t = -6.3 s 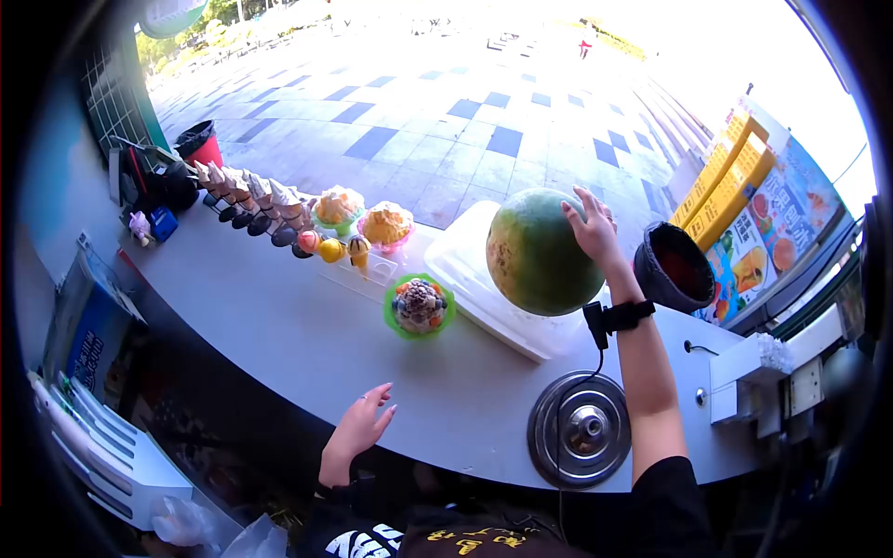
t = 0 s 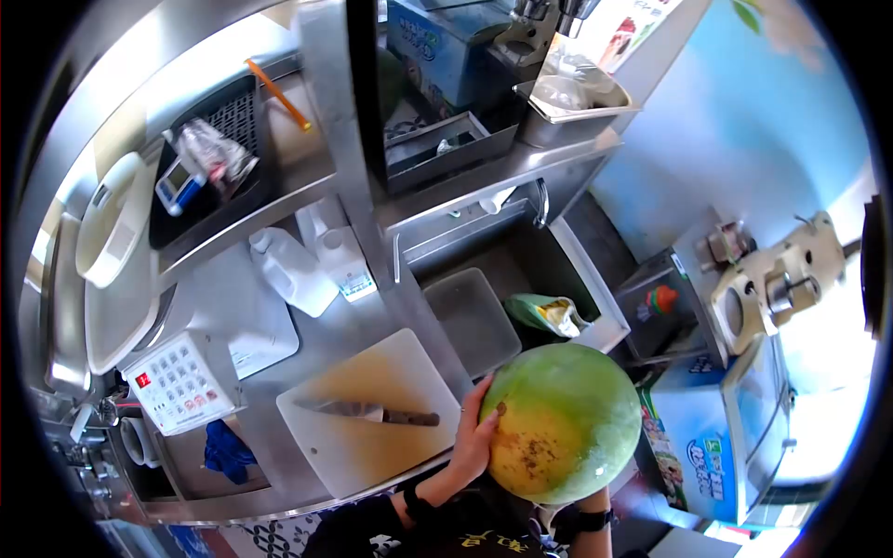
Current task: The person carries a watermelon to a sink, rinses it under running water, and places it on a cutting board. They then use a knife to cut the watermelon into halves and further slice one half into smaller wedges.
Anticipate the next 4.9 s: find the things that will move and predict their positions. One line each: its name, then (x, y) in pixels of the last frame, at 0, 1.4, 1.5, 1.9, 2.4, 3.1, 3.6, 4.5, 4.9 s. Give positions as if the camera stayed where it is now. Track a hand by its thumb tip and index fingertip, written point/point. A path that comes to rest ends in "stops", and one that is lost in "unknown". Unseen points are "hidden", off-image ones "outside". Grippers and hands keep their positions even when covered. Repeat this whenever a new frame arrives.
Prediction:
whole watermelon: (561, 423) (496, 294) (492, 294) (485, 308) stops
light green pouch bag: (547, 315) (547, 315) (547, 315) (547, 315) (547, 315) (547, 315) (547, 315) (576, 301) (650, 271)
clear plastic container: (470, 321) (470, 321) (470, 321) (470, 321) (470, 321) (470, 321) (503, 296) (491, 314) (491, 314)
curved chrome faucet: (541, 204) (541, 204) (541, 204) (552, 198) (561, 197) stops
left hand: (495, 414)/(489, 380) (473, 317)/(463, 328) (486, 306)/(464, 318) (520, 277)/(507, 274) (534, 239)/(538, 229) (513, 241)/(522, 240) (491, 334)/(467, 338) (576, 304)/(573, 316) (661, 268)/(656, 280)

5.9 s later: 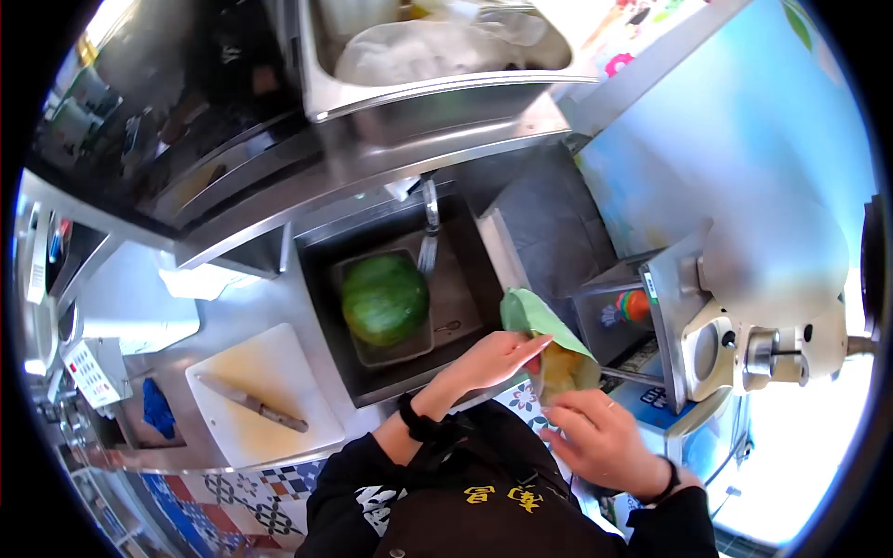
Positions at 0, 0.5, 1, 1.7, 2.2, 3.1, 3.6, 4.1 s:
light green pouch bag: (550, 346) (553, 343) (589, 515) outside outside outside outside outside
left hand: (546, 339)/(530, 366) (549, 342)/(550, 352) (491, 454)/(488, 454) outside outside/(686, 557) outside outside outside
right hand: (557, 430)/(569, 413) (550, 401)/(566, 391) (587, 545)/(581, 555) outside outside outside outside outside

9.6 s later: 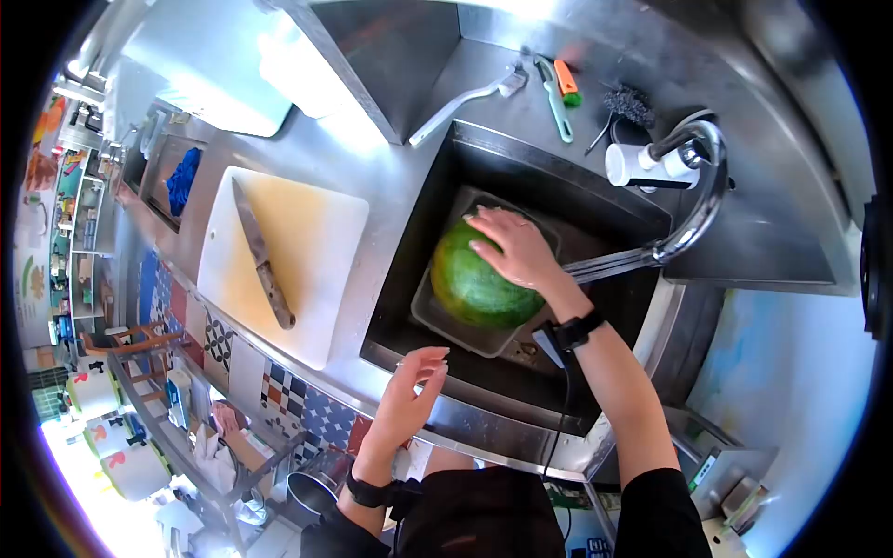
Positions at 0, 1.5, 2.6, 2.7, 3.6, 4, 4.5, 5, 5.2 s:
whole watermelon: (487, 273) (525, 296) (536, 299) stops
left hand: (441, 374)/(441, 355) (479, 341)/(477, 315) (445, 360)/(441, 334) (439, 355)/(435, 332) (432, 322)/(431, 303) (425, 322)/(424, 305) (406, 335)/(406, 317) (461, 317)/(466, 309) (475, 299)/(473, 298)
right hand: (487, 242)/(484, 219) (512, 254)/(517, 241) (486, 252)/(507, 242) (491, 259)/(510, 242) (512, 296)/(518, 266) (518, 288)/(522, 261) (598, 254)/(590, 246) (579, 243)/(576, 246) (569, 246)/(571, 248)

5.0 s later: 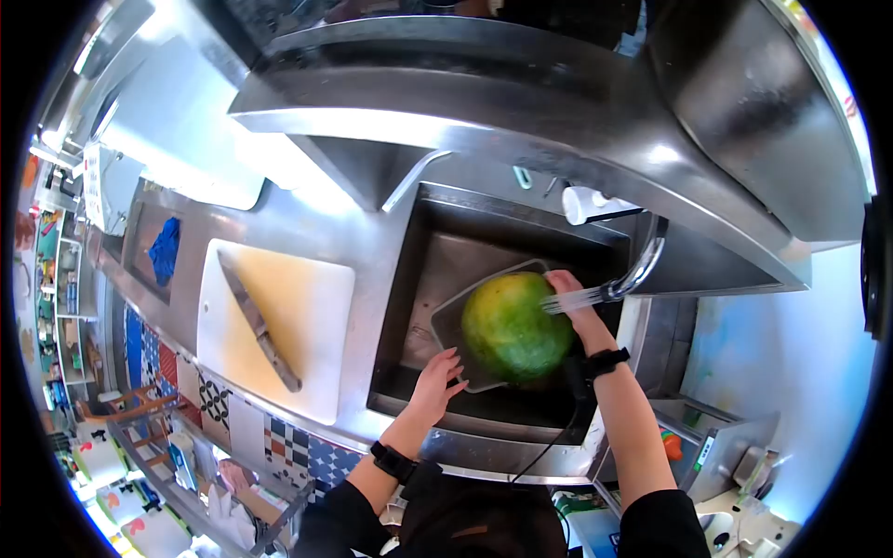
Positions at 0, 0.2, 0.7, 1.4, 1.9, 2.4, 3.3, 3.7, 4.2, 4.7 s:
whole watermelon: (518, 326) (515, 327) (504, 333) (519, 338) (533, 328) (523, 374) (194, 361) (187, 340) (182, 346) (173, 348)
left hand: (452, 361)/(454, 352) (461, 341)/(458, 339) (455, 313)/(482, 323) (487, 298)/(484, 287) (503, 280)/(500, 264) (467, 342)/(463, 321) (129, 355)/(135, 339) (130, 320)/(140, 307) (136, 357)/(132, 345) (128, 382)/(125, 367)
right hand: (548, 276)/(545, 278) (539, 278)/(542, 277) (531, 292)/(540, 277) (586, 330)/(591, 316) (605, 329)/(613, 311) (609, 372)/(610, 343) (202, 331)/(217, 307) (293, 322)/(292, 317) (613, 273)/(598, 267) (665, 212)/(668, 195)

